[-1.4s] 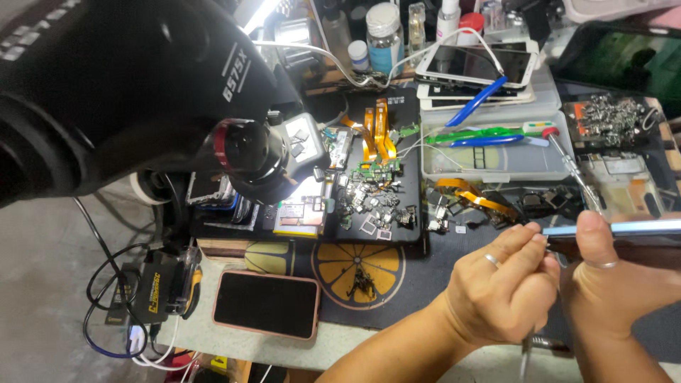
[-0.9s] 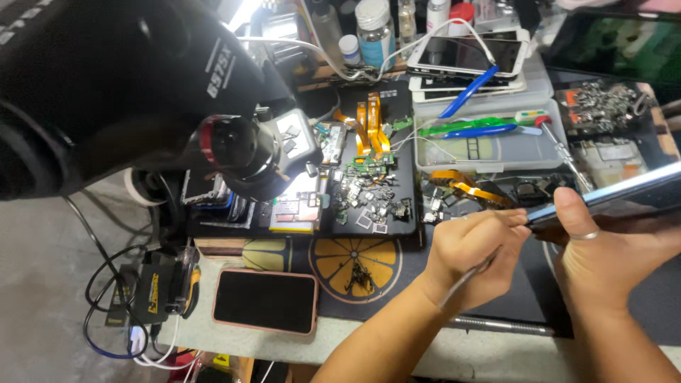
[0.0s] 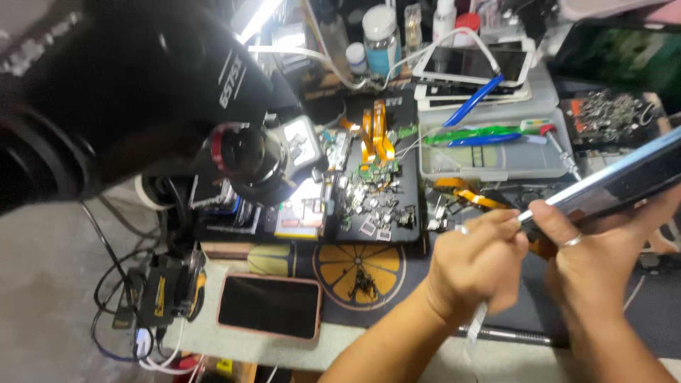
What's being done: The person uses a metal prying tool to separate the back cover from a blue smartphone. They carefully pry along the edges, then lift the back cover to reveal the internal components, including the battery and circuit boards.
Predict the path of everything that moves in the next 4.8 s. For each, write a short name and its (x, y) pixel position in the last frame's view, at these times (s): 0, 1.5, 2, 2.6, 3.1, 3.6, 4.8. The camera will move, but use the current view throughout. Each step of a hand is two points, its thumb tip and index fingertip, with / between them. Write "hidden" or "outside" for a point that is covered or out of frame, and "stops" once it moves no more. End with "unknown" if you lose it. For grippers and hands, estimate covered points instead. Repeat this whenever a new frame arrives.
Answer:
blue smartphone: (615, 185) (632, 226) (628, 226) (641, 211) (635, 224) (631, 215) (613, 201)
metal prying tool: (480, 314) (517, 304) (505, 295) (510, 281) (509, 285) (526, 316) (491, 251)
left hand: (517, 237)/(518, 237) (549, 246)/(539, 259) (538, 240)/(528, 247) (538, 255)/(539, 238) (549, 245)/(537, 248) (544, 255)/(534, 262) (533, 224)/(517, 230)
right hand: (535, 209)/(661, 172) (562, 220)/(615, 229) (562, 219)/(618, 224) (594, 197)/(658, 183) (580, 209)/(640, 203) (581, 199)/(618, 191) (563, 196)/(598, 183)

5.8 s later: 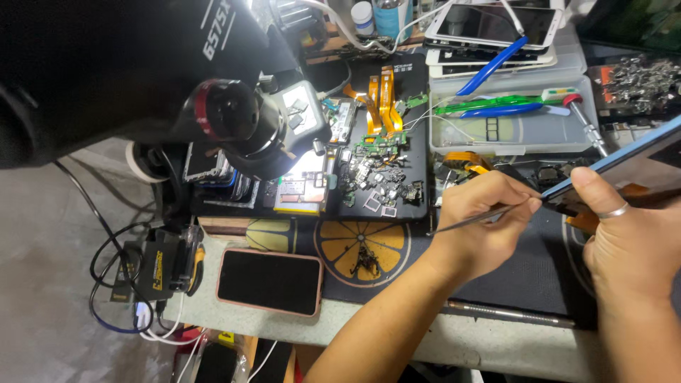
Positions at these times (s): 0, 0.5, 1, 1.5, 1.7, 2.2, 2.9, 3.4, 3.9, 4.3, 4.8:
blue smartphone: (626, 170) (646, 155) (674, 159) (674, 142) (673, 133) (640, 150) (628, 136) (674, 138) (648, 141) (646, 143) (638, 150)
metal prying tool: (484, 217) (498, 222) (492, 240) (505, 247) (494, 248) (478, 263) (482, 266) (465, 249) (511, 277) (528, 273) (529, 293)
left hand: (538, 201)/(519, 214) (546, 203)/(527, 202) (552, 205)/(533, 200) (570, 214)/(563, 197) (561, 212)/(553, 205) (529, 240)/(553, 205) (514, 223)/(539, 192) (496, 208)/(525, 190) (563, 231)/(581, 226) (565, 229)/(579, 218) (576, 222)/(561, 243)
right hand: (574, 172)/(626, 145) (587, 173)/(651, 138) (666, 166)/outside (628, 175)/(663, 135) (607, 177)/(648, 130) (587, 196)/(619, 115) (542, 208)/(578, 125) (663, 165)/(618, 142) (652, 161)/(598, 148) (649, 165)/(587, 149) (646, 175)/(601, 157)

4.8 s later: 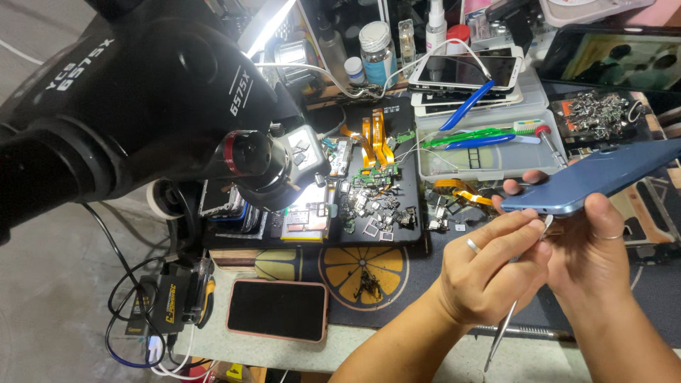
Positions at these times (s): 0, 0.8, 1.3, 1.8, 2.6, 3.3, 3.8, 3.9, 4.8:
blue smartphone: (592, 177) (593, 188) (600, 196) (601, 193) (600, 193) (598, 202) (597, 211) (594, 208) (594, 216)
metal prying tool: (513, 303) (520, 320) (523, 324) (501, 317) (508, 299) (503, 306) (489, 302) (493, 308) (471, 307)
left hand: (544, 239)/(535, 257) (538, 235)/(528, 242) (540, 239)/(531, 240) (537, 260)/(549, 246) (539, 254)/(526, 275) (529, 239)/(518, 261) (516, 238)/(504, 254) (514, 237)/(503, 261) (514, 255)/(494, 263)
right hand: (599, 197)/(564, 183) (587, 203)/(558, 183) (585, 215)/(594, 184) (607, 219)/(585, 188) (639, 218)/(582, 191) (608, 225)/(601, 192) (598, 245)/(611, 197) (617, 243)/(606, 197) (629, 248)/(583, 215)

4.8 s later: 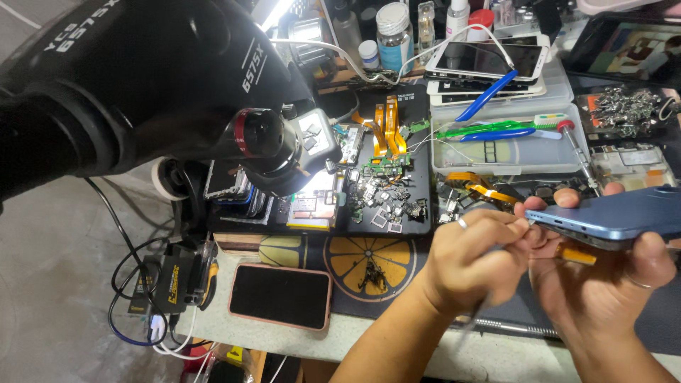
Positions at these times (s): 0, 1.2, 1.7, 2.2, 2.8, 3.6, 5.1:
blue smartphone: (617, 215) (617, 195) (609, 172) (585, 174) (552, 160) (487, 250) (569, 239)
metal prying tool: (482, 302) (464, 323) (509, 294) (509, 299) (465, 282) (444, 212) (449, 299)
left hand: (530, 251)/(509, 258) (545, 301)/(498, 288) (535, 263)/(538, 217) (521, 244)/(531, 214) (478, 218)/(487, 198) (470, 226)/(474, 231) (499, 260)/(473, 264)
right hand: (654, 249)/(605, 213) (669, 230)/(585, 183) (600, 231)/(572, 146) (572, 229)/(532, 172) (569, 224)/(534, 187) (460, 289)/(484, 222) (497, 253)/(584, 236)

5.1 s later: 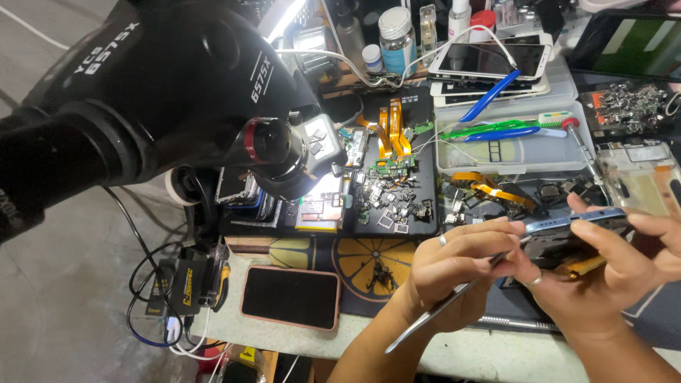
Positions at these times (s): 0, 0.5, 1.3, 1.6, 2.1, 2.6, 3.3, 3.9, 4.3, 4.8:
blue smartphone: (575, 236) (574, 237) (570, 227) (578, 222) (583, 210) (588, 203) (595, 206) (588, 222) (618, 216) (621, 219)
metal prying tool: (452, 298) (474, 346) (428, 241) (483, 264) (503, 294) (553, 313) (528, 294) (494, 275) (530, 308) (548, 333)
left hand: (502, 258)/(476, 263) (525, 273)/(498, 291) (491, 229)/(474, 223) (542, 247)/(531, 242) (550, 246)/(548, 240) (570, 250)/(563, 238) (557, 242)/(559, 235) (548, 245)/(534, 242) (574, 267)/(575, 263) (574, 273)/(580, 269)
right hand: (501, 251)/(589, 233) (508, 260)/(583, 239) (569, 211)/(622, 187) (584, 195)/(625, 178) (573, 202)/(624, 184) (567, 200)/(622, 192) (566, 199)/(622, 189) (598, 193)/(647, 185) (633, 200)/outside (636, 199)/outside

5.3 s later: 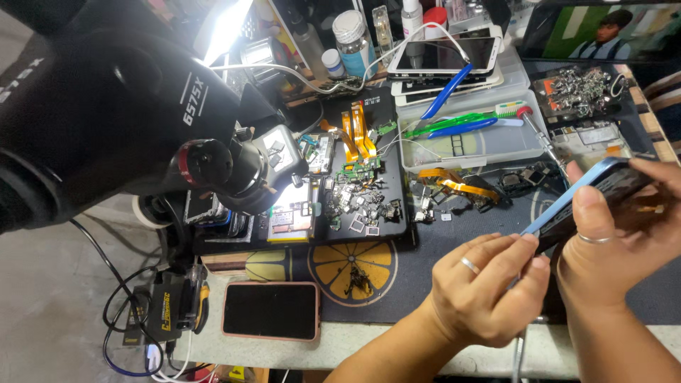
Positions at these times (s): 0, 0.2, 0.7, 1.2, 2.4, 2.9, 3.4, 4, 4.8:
blue smartphone: (572, 207) (575, 206) (574, 200) (568, 183) stops
metal prying tool: (520, 343) (515, 333) (497, 323) (460, 296) (521, 335) (522, 320) (479, 300) (456, 259) (480, 316)
left hand: (538, 267)/(537, 259) (534, 265)/(535, 254) (530, 261)/(531, 256) (512, 241)/(504, 237) (521, 245)/(517, 261) (517, 243)/(512, 249) (503, 238)/(497, 243) (501, 230)/(488, 233) (504, 239)/(492, 257)
right hand: (584, 194)/(626, 180) (582, 196)/(632, 175) (583, 213)/(626, 181) (556, 190)/(613, 170) (585, 176)/(628, 155) (576, 176)/(624, 159) (574, 178)/(631, 159) (578, 177)/(623, 148) (583, 172)/(627, 152)

